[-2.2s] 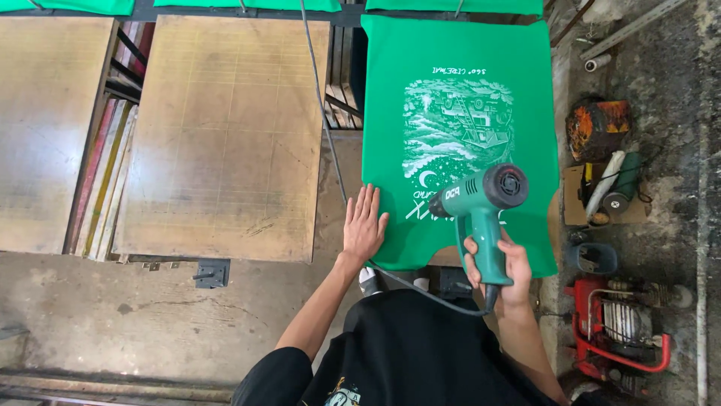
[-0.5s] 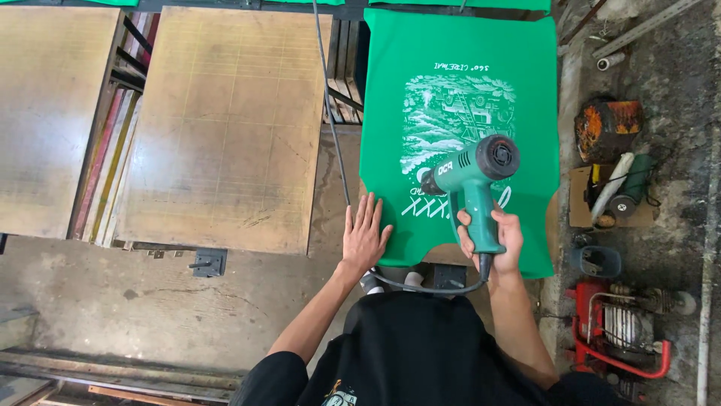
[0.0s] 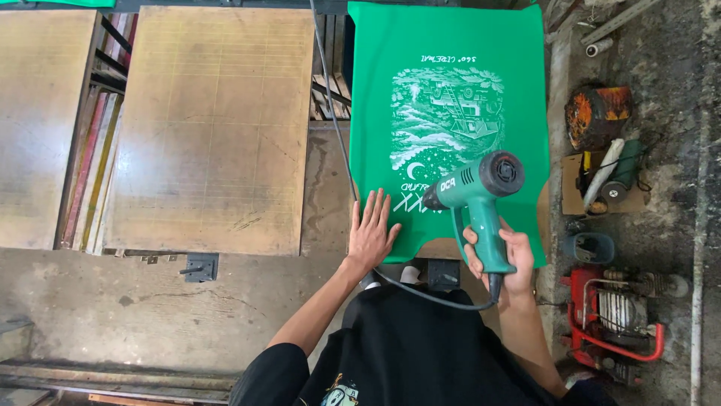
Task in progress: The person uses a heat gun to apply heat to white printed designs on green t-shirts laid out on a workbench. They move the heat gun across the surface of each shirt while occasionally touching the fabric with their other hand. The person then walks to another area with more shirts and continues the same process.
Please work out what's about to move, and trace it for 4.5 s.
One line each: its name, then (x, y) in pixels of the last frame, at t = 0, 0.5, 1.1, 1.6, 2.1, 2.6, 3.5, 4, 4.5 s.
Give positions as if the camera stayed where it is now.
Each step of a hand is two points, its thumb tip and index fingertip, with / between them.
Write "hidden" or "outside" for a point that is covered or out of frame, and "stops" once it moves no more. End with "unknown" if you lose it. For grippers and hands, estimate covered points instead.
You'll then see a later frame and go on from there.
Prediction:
green heat gun: (478, 192) (494, 195) (511, 193) (529, 199) (567, 189) (573, 196) (470, 139) (443, 129) (500, 111)
gray power cord with white plug: (347, 175) (354, 173) (355, 173) (365, 173) (374, 171) (381, 166) (368, 159) (355, 148) (366, 142)
left hand: (402, 224)/(390, 196) (409, 229)/(402, 202) (410, 229)/(403, 202) (421, 234)/(412, 205) (434, 241)/(431, 212) (440, 240)/(435, 211) (422, 229)/(405, 200) (417, 222)/(399, 194) (424, 209)/(413, 180)
right hand: (503, 230)/(486, 226) (515, 235)/(501, 231) (534, 233)/(517, 228) (550, 243)/(529, 235) (587, 227)/(557, 223) (600, 239)/(570, 228) (498, 172)/(479, 167) (479, 160)/(457, 153) (522, 145)/(506, 140)

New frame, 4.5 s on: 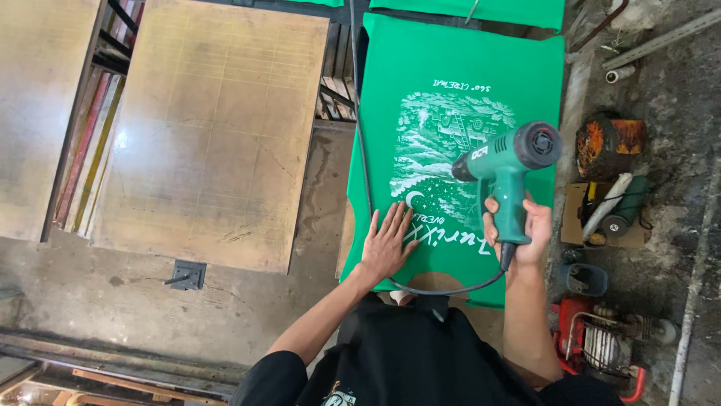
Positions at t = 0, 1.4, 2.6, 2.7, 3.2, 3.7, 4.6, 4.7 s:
green heat gun: (508, 161) (553, 163) (575, 114) (603, 128) outside outside outside outside
gray power cord with white plug: (366, 175) (382, 163) (361, 177) (383, 171) (635, 211) outside outside outside
left hand: (419, 242)/(411, 210) (430, 229)/(424, 198) (374, 216)/(387, 176) (384, 208)/(405, 174) (606, 243)/(656, 237) outside outside outside
right hand: (526, 201)/(511, 192) (575, 205)/(547, 201) (562, 180)/(553, 160) (579, 194)/(578, 176) (690, 250)/(696, 233) outside outside outside

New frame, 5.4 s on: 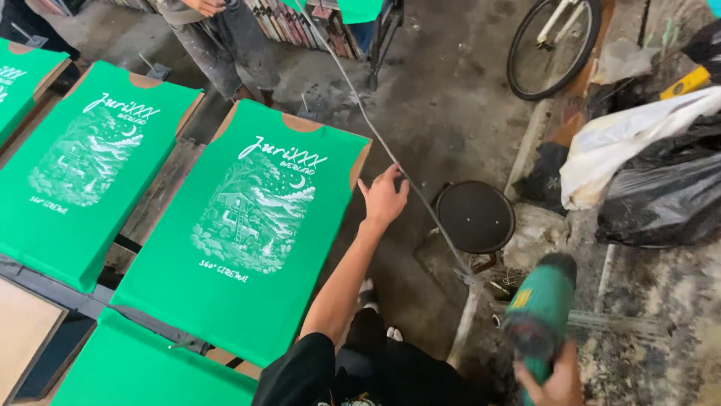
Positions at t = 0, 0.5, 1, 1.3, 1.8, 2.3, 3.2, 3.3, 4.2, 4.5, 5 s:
green heat gun: (539, 316) (498, 127) outside outside outside outside outside outside outside outside outside
gray power cord with white plug: (422, 201) (421, 94) outside outside outside outside outside outside outside outside outside
left hand: (405, 186)/(400, 170) (388, 190)/(375, 166) (380, 119)/(367, 108) (377, 63)/(362, 56) (370, 50)/(354, 47) (375, 53)/(360, 54) (377, 65)/(364, 66) (378, 61)/(367, 63) (471, 3)/outside outside outside
right hand: (517, 360)/(544, 343) (468, 154)/(487, 144) outside outside outside outside outside outside outside outside outside

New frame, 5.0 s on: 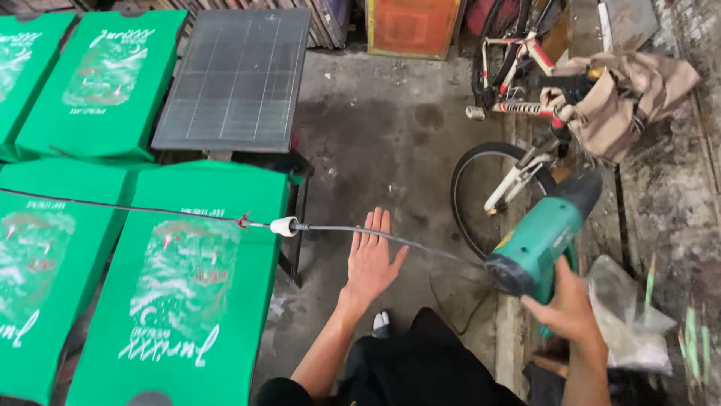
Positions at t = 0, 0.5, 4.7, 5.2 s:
green heat gun: (543, 239) (549, 106) hidden hidden
gray power cord with white plug: (327, 228) (346, 127) hidden hidden
left hand: (405, 249)/(384, 213) (407, 140)/(398, 126) outside outside
right hand: (524, 295)/(541, 264) (505, 144)/(526, 124) unknown

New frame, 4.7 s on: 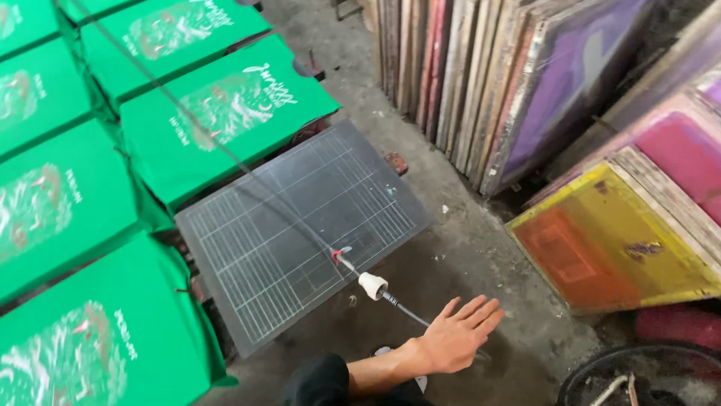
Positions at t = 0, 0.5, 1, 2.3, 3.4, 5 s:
green heat gun: hidden hidden (582, 291) (534, 146) (405, 9) hidden
gray power cord with white plug: hidden hidden (387, 257) (453, 124) (341, 10) outside
left hand: (482, 340)/(501, 314) (469, 313)/(481, 284) (517, 272)/(517, 233) (452, 114)/(446, 113) outside outside

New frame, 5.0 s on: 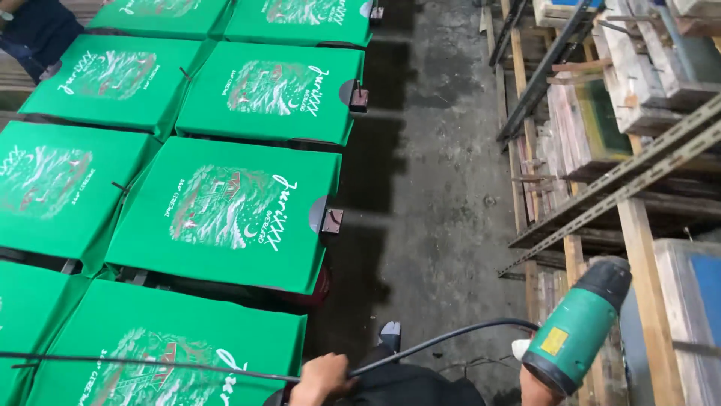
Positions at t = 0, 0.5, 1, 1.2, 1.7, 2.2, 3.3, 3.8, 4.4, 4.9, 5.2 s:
green heat gun: hidden hidden hidden (541, 181) (511, 67) (511, 1) outside outside outside outside outside
gray power cord with white plug: (355, 372) (387, 265) (431, 159) (452, 113) (431, 88) (407, 43) outside outside outside outside outside
left hand: (361, 382)/(343, 372) (377, 274)/(372, 241) (432, 164)/(439, 148) (445, 128)/(457, 106) (474, 76)/(473, 72) outside outside outside outside outside outside

